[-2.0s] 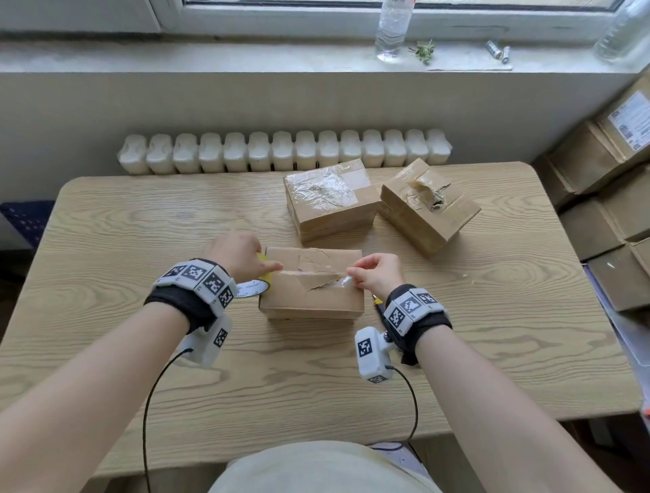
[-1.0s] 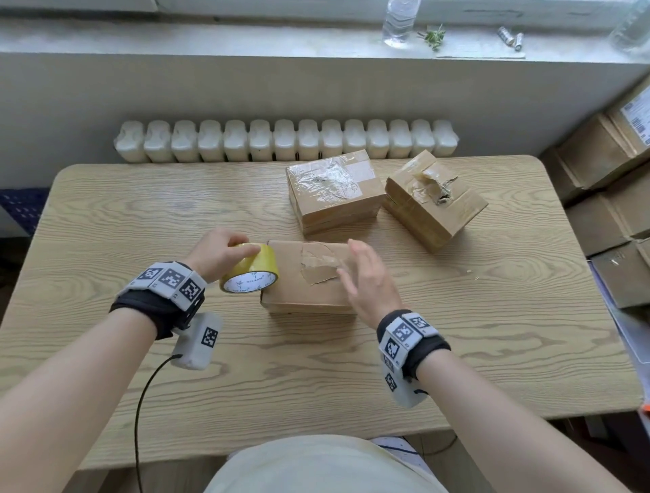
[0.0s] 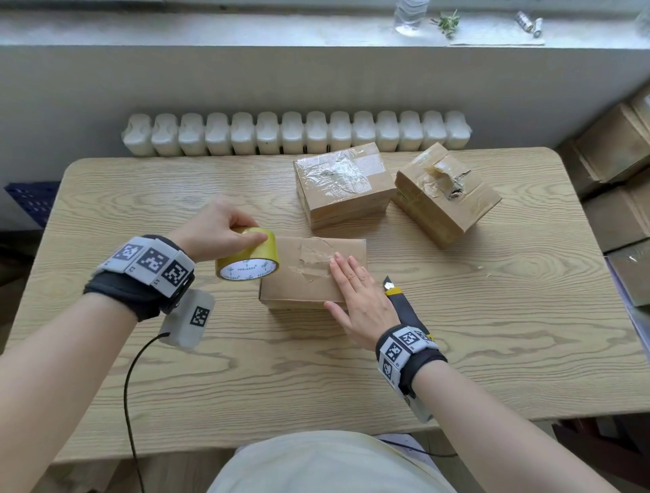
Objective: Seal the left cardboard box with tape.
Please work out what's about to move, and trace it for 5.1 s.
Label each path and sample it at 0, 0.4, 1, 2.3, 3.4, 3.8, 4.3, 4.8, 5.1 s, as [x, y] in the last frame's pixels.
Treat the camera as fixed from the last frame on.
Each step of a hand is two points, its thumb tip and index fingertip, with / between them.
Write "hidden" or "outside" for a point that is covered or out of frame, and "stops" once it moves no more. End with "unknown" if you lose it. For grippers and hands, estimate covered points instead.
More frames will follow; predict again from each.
yellow tape roll: [247, 256] [249, 264] [248, 265] [260, 291] [266, 292] stops
black and yellow utility knife: [405, 310] [405, 310] [405, 310] [405, 310] [352, 315] [319, 322] [321, 325] [338, 354] [319, 323]
left hand: [266, 233]/[262, 242] [270, 241]/[268, 245] [267, 242]/[254, 254] [297, 267]/[288, 269] [287, 267]/[284, 268] stops
right hand: [327, 301]/[333, 262] [342, 276]/[351, 242] [298, 292]/[302, 250] [409, 289]/[402, 271] [338, 288]/[339, 286] [307, 297]/[310, 303] [307, 297]/[313, 306] [320, 325]/[325, 332] [308, 297]/[310, 300]

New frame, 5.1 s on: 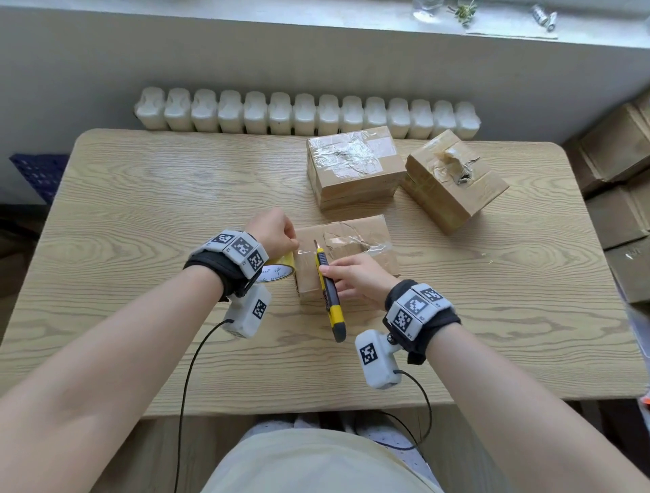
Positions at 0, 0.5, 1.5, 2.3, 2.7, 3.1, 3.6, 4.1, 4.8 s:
yellow tape roll: [276, 267] [274, 266] [261, 264] [297, 246] [306, 238] [269, 244] [265, 251] stops
black and yellow utility knife: [330, 292] [415, 300] [413, 293] stops
left hand: [298, 241]/[294, 245] [299, 238]/[294, 242] [277, 241]/[278, 243] [323, 231]/[325, 220] [321, 234]/[295, 239] [302, 235]/[270, 242] [297, 236]/[268, 240] [290, 233]/[285, 232] [294, 230]/[281, 232]
right hand: [318, 268]/[319, 273] [400, 286]/[411, 284] [309, 274]/[310, 237] [328, 232]/[325, 233] [359, 224]/[355, 228] [384, 228]/[381, 233] [363, 231]/[368, 239] [356, 226]/[367, 228] [359, 227]/[375, 222]

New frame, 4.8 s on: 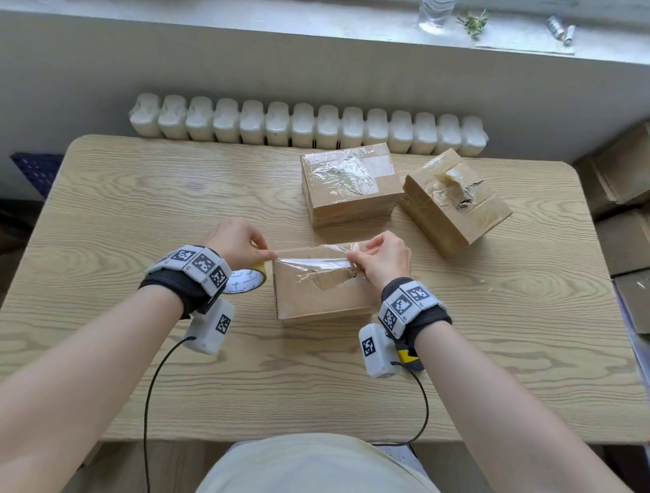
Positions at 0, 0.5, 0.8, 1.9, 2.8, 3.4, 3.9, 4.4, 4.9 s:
black and yellow utility knife: [403, 343] [403, 343] [403, 343] [402, 312] [303, 306] [306, 315] [376, 293] [403, 298] [410, 307]
right hand: [349, 252]/[367, 247] [310, 258]/[324, 226] [288, 288]/[296, 244] [397, 314]/[411, 304] [296, 279]/[298, 286] [295, 288]/[301, 299] [368, 274]/[373, 267] [393, 302]/[400, 290] [291, 292]/[292, 253]

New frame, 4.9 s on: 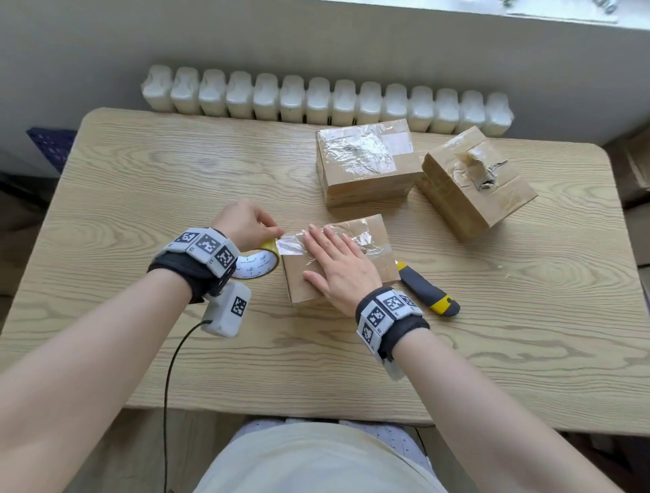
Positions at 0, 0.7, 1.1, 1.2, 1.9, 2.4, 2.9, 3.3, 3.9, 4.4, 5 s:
yellow tape roll: [255, 259] [255, 250] [257, 266] [257, 267] [257, 263] [170, 242] [233, 262] [267, 256] [240, 251] [226, 255] [228, 258]
left hand: [285, 230]/[280, 233] [287, 223]/[284, 226] [278, 228]/[273, 234] [277, 229]/[273, 235] [273, 237]/[271, 239] [198, 217]/[193, 223] [264, 233]/[261, 238] [287, 238]/[287, 222] [272, 235]/[247, 243] [259, 243]/[229, 252] [257, 245]/[233, 253]
right hand: [304, 270]/[306, 231] [305, 271]/[309, 230] [302, 268]/[310, 227] [301, 267]/[310, 227] [305, 279]/[305, 242] [311, 283]/[305, 248] [283, 234]/[293, 231] [326, 225]/[326, 230] [356, 240]/[357, 247] [330, 247]/[338, 241] [328, 246]/[348, 232]

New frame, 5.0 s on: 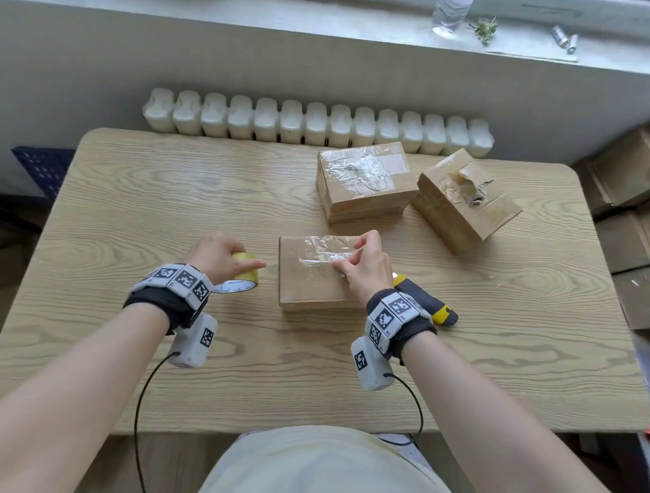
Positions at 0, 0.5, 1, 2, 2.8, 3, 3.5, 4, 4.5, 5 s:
yellow tape roll: [237, 274] [238, 275] [238, 274] [265, 217] [309, 225] [299, 233] [293, 244] [302, 252] stops
cardboard box with shipping label: [328, 272] [328, 272] [328, 272] [307, 261] [351, 264] [354, 265] [354, 266] [355, 269] stops
left hand: [266, 261]/[240, 270] [267, 262]/[248, 269] [267, 261]/[249, 266] [260, 227]/[269, 179] [271, 223]/[295, 199] [259, 232]/[285, 205] [257, 241]/[280, 217] [266, 255]/[290, 231] [259, 254]/[284, 227] [267, 261]/[295, 217]
right hand: [335, 260]/[354, 247] [276, 290]/[280, 250] [308, 277]/[331, 229] [293, 281]/[314, 202] [366, 300]/[382, 220] [372, 303]/[384, 220] [372, 306]/[383, 221] [349, 297]/[373, 211] [352, 282]/[368, 229] [316, 302]/[325, 205]

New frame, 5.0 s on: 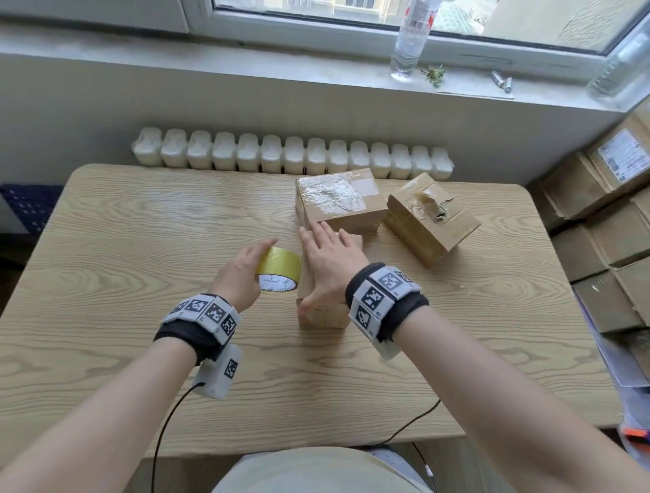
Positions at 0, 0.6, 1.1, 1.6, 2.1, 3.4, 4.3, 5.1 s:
yellow tape roll: [278, 269] [288, 253] [332, 283] [304, 277] [273, 268] [246, 274] [250, 284] [248, 287]
cardboard box with shipping label: [327, 281] [292, 290] [306, 296] [315, 297] [315, 294] [322, 293] stops
left hand: [250, 277]/[275, 236] [268, 251]/[277, 227] [308, 280]/[318, 259] [279, 282]/[290, 256] [246, 269]/[262, 243] [217, 273]/[236, 250] [224, 290]/[235, 266] [218, 291]/[233, 272]
right hand: [296, 311]/[302, 223] [308, 313]/[333, 240] [326, 340]/[352, 267] [339, 335]/[355, 266] [344, 334]/[358, 265] [354, 332]/[360, 261] [263, 318]/[275, 269] [326, 322]/[345, 281]

